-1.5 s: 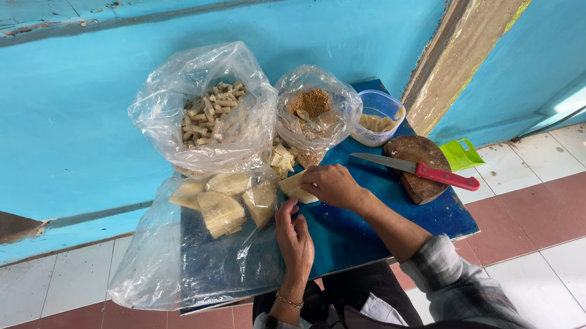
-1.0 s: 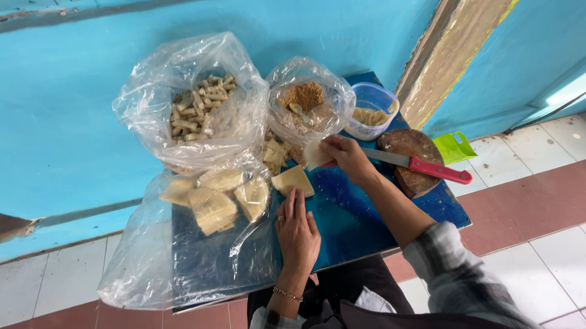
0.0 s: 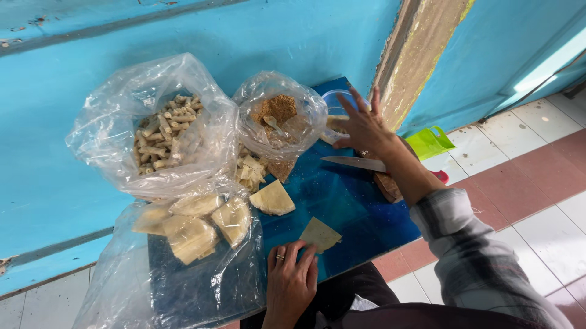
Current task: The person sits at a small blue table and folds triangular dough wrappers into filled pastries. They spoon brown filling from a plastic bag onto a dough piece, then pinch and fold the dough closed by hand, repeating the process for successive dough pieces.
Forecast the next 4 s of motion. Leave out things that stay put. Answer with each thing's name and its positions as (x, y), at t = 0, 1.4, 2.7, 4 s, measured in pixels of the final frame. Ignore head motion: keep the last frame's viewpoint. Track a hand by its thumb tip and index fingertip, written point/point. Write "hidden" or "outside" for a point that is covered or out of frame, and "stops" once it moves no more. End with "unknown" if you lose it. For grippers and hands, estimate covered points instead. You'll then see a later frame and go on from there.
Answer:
right hand: (333, 147)/(333, 121) (334, 226)/(317, 220) (341, 143)/(340, 126) (346, 219)/(324, 214)

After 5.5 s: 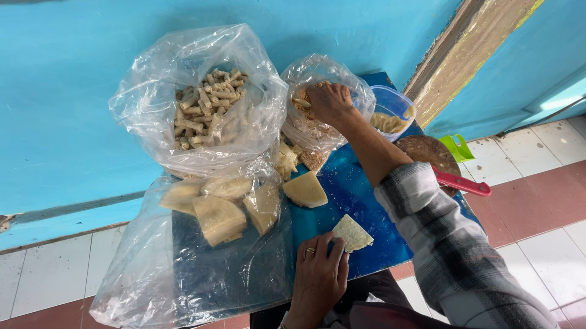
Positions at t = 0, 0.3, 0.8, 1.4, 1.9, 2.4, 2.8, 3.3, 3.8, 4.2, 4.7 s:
triangular dough wrapper: (352, 234) (351, 234) (351, 234) (341, 238) (337, 242) stops
small translucent plastic spoon: hidden hidden (325, 108) (311, 109) (338, 121) (340, 237) (342, 239) (347, 229) (314, 116) stops
left hand: (347, 257)/(341, 242) (334, 246)/(331, 234) (334, 233)/(329, 236) (327, 236)/(319, 233) (322, 253)/(316, 242) (325, 251)/(317, 233) (328, 250)/(322, 233) (317, 251)/(311, 238) (322, 256)/(316, 255) (321, 252)/(316, 254) (327, 254)/(321, 243)
right hand: (320, 99)/(313, 95) (317, 105)/(317, 111) (340, 105)/(336, 104) (324, 101)/(318, 104) (356, 126)/(347, 126) (368, 231)/(358, 227) (377, 248)/(362, 238) (378, 232)/(368, 223) (313, 115)/(325, 89) (358, 245)/(364, 233) (351, 250)/(354, 239)

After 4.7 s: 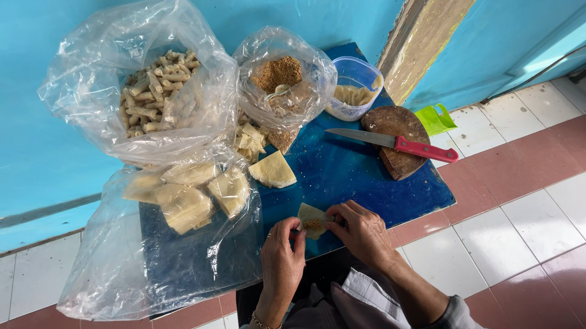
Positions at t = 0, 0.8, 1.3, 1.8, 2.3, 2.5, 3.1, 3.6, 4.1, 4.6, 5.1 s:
triangular dough wrapper: (313, 222) (310, 219) (308, 217) (303, 215) (304, 215) (303, 214) (305, 212) (304, 211) (304, 209) (303, 207) (300, 201)
left hand: (303, 232)/(297, 222) (312, 239)/(307, 225) (305, 233)/(303, 229) (304, 221)/(300, 220) (305, 227)/(304, 222) (303, 222)/(301, 219) (304, 221)/(303, 217) (301, 219)/(301, 214) (300, 220)/(302, 214) (300, 213)/(300, 206) (299, 208)/(296, 196)
right hand: (327, 226)/(330, 215) (320, 232)/(324, 216) (317, 239)/(312, 224) (309, 223)/(311, 217) (309, 225)/(311, 219) (309, 221)/(312, 216) (310, 221)/(310, 213) (313, 222)/(307, 207) (312, 221)/(306, 205) (316, 219)/(306, 207) (308, 208)/(303, 193)

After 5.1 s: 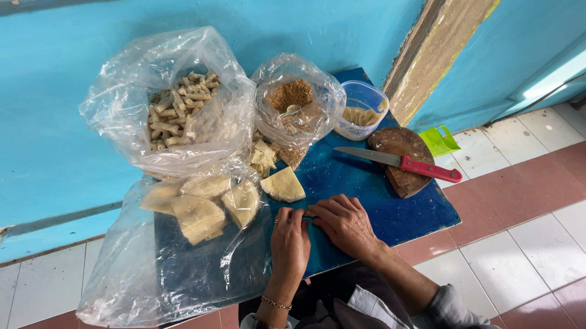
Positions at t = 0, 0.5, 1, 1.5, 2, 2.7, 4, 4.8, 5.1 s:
triangular dough wrapper: (308, 217) (294, 211) hidden hidden hidden hidden hidden hidden hidden
triangular dough wrapper: (283, 185) (283, 185) (283, 185) (277, 183) (277, 185) (287, 172) (326, 232) stops
left hand: (306, 223)/(303, 211) (288, 232)/(286, 232) (279, 242)/(280, 241) (278, 220)/(277, 220) (271, 209)/(270, 208) (294, 214)/(286, 195) (318, 251)/(318, 236) stops
right hand: (315, 223)/(310, 208) (299, 222)/(295, 211) (275, 187)/(275, 176) (286, 193)/(286, 181) (283, 186)/(286, 181) (290, 165)/(285, 159) (360, 147)/(361, 123) (347, 142)/(355, 119) (350, 139)/(363, 112)

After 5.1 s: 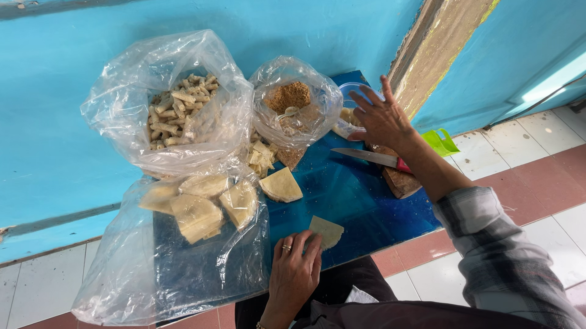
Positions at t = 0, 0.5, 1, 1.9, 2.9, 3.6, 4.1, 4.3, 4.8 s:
small translucent plastic spoon: (289, 112) (289, 112) (289, 112) (289, 112) (290, 111) (289, 111) (289, 111) (289, 106) (299, 105)
right hand: (348, 140)/(361, 113) (354, 134)/(360, 109) (339, 220)/(323, 214) (347, 240)/(324, 231) (298, 107)/(297, 106) (284, 111)/(283, 108) (296, 103)/(289, 103) (303, 102)/(299, 98) (314, 109)/(311, 103)

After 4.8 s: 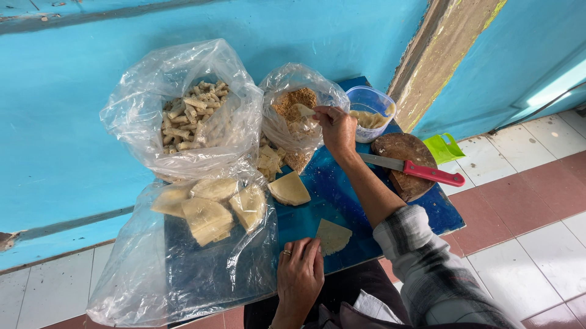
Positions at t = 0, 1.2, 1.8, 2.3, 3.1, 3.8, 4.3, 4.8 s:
small translucent plastic spoon: (306, 111) (332, 231) (333, 233) (334, 235) (301, 118) stops
left hand: (319, 250)/(317, 240) (326, 247)/(313, 216) (323, 246)/(315, 225) (321, 247)/(315, 228) (312, 260)/(302, 253) (318, 252)/(314, 250) (329, 258)/(321, 243) (318, 252)/(319, 243)
right hand: (320, 114)/(317, 109) (362, 229)/(354, 224) (367, 238)/(356, 237) (368, 241)/(357, 240) (308, 125)/(291, 111) (340, 241)/(344, 235) (336, 254)/(335, 239) (332, 252)/(326, 239)

